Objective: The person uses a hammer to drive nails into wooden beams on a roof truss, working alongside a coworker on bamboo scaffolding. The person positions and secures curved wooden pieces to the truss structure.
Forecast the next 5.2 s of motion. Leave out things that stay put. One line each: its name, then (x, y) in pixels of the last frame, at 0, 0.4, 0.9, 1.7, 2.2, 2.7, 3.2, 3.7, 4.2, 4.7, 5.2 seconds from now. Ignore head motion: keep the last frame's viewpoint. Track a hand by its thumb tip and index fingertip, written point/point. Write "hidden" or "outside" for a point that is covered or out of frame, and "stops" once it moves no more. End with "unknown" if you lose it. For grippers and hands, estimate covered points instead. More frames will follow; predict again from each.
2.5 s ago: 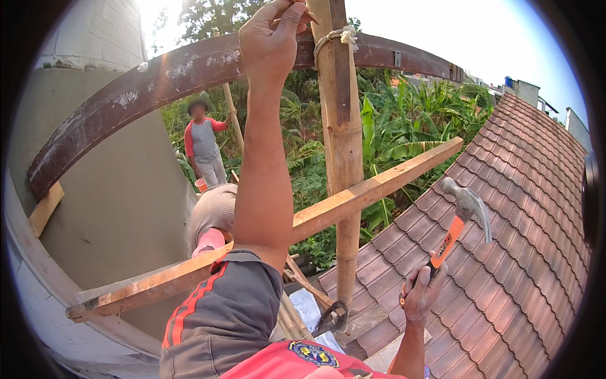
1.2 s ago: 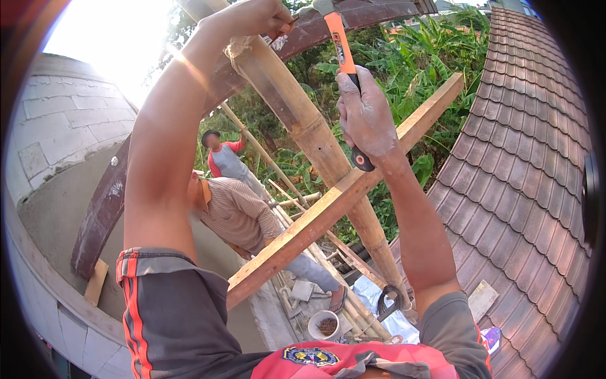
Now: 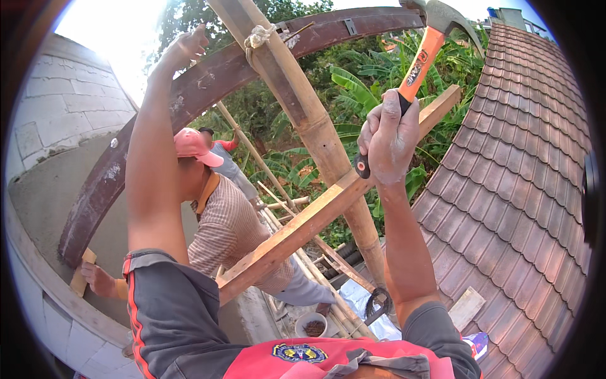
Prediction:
orange-handled claw hammer: (419, 66) (457, 65) (502, 96) (335, 92) (342, 72) (349, 68) (340, 59) (363, 55) (388, 57) (387, 54) (370, 85)
left hand: (218, 34)/(209, 47) (241, 19)/(223, 40) (233, 26)/(219, 39) (234, 25)/(222, 38) (251, 23)/(229, 31) (239, 24)/(223, 33) (235, 25)/(220, 31) (236, 26)/(223, 28) (239, 29)/(228, 31) (236, 27)/(228, 37) (241, 22)/(235, 38)
right hand: (389, 96)/(380, 104) (428, 87)/(412, 97) (465, 95)/(445, 106) (337, 84)/(337, 85) (346, 71)/(345, 77) (341, 88)/(339, 98) (329, 79)/(333, 90) (347, 85)/(348, 98) (375, 87)/(369, 100) (377, 86)/(376, 99) (360, 118)/(365, 124)

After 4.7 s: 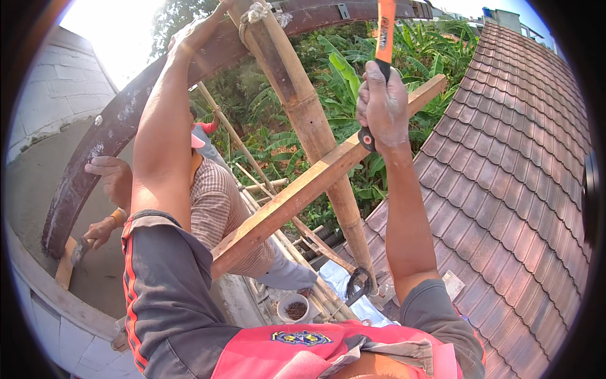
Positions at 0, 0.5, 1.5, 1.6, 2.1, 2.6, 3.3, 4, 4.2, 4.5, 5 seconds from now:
orange-handled claw hammer: (384, 43) (362, 71) (287, 147) (287, 151) (307, 152) (331, 156) (309, 151) (300, 149) (303, 148) stops
left hand: (232, 6)/(221, 16) (238, 1)/(228, 18) (233, 253)/(217, 235) (230, 256)/(216, 241) (239, 254)/(220, 259) (243, 258)/(218, 261) (243, 251)/(218, 260) stops
right hand: (372, 71)/(370, 84) (351, 101)/(354, 108) (299, 167)/(303, 165) (301, 169)/(306, 167) (312, 169)/(318, 166) (334, 170)/(330, 155) (318, 166)/(316, 158) (312, 165)/(309, 159) (316, 164)/(313, 157) stops

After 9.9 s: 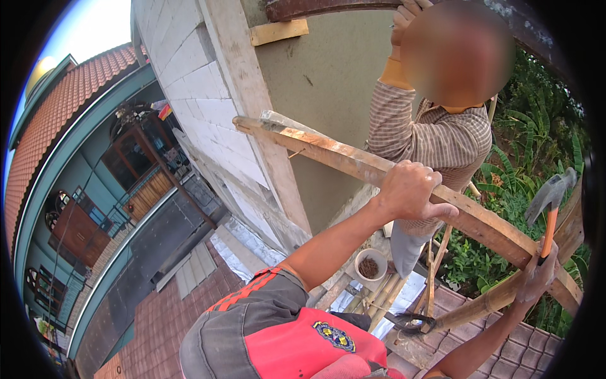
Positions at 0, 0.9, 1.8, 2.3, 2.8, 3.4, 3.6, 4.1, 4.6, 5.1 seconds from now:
orange-handled claw hammer: (550, 226) (550, 226) (551, 230) (549, 229) (553, 232) (550, 237) (557, 233) (555, 242) (553, 251) (563, 236)
left hand: (451, 216)/(426, 189) (453, 218)/(425, 191) (454, 218)/(428, 189) (450, 215)/(429, 186) (476, 360)/(476, 333) (416, 372)/(433, 358) (419, 368)/(435, 356) (424, 288)/(438, 281) unknown

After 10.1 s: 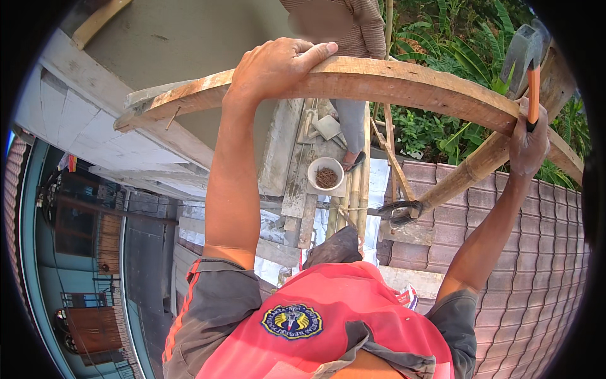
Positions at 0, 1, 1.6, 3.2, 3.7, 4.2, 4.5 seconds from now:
orange-handled claw hammer: (533, 90) hidden (538, 110) hidden hidden hidden (528, 99)
left hand: (333, 51)/(313, 62) (335, 41)/(324, 56) (298, 35)/(293, 53) (332, 41)/(316, 57) (329, 46)/(315, 55) (337, 59)/(322, 61) (337, 54)/(316, 69)

